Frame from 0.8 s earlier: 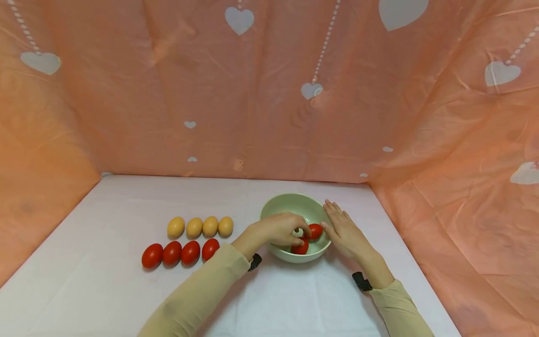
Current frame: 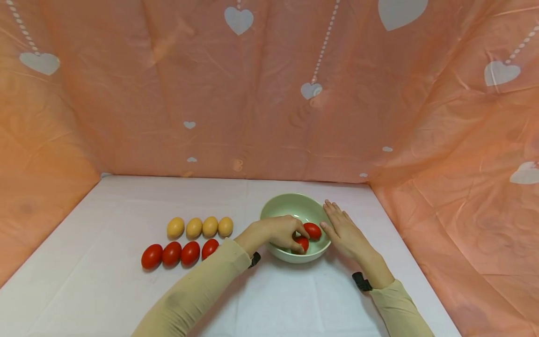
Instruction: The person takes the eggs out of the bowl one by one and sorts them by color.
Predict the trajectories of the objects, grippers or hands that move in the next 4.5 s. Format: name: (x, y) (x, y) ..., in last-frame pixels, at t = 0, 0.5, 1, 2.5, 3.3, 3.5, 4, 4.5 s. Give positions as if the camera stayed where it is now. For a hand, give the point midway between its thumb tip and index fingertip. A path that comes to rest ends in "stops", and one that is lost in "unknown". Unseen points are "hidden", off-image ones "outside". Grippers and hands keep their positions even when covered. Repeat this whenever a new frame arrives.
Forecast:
red egg: (301, 244) (300, 242) (296, 233) (239, 235) (229, 248) stops
left hand: (303, 247) (302, 244) (297, 234) (240, 236) (231, 252) (230, 253) (228, 253) (233, 245)

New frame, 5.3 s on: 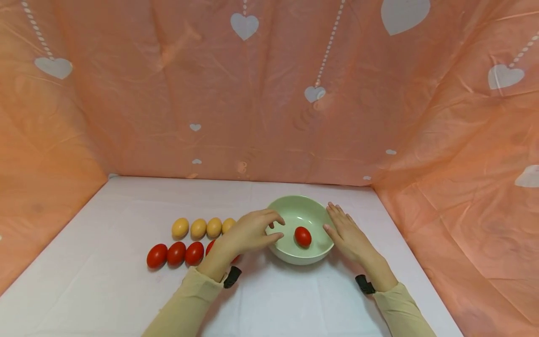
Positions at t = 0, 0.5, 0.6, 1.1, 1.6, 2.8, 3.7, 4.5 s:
red egg: (302, 237) (302, 237) (307, 235) (302, 233) (301, 233) (283, 219) (251, 221) (252, 241)
left hand: (280, 231) (299, 232) (301, 232) (302, 239) (302, 238) (285, 221) (254, 222) (254, 242)

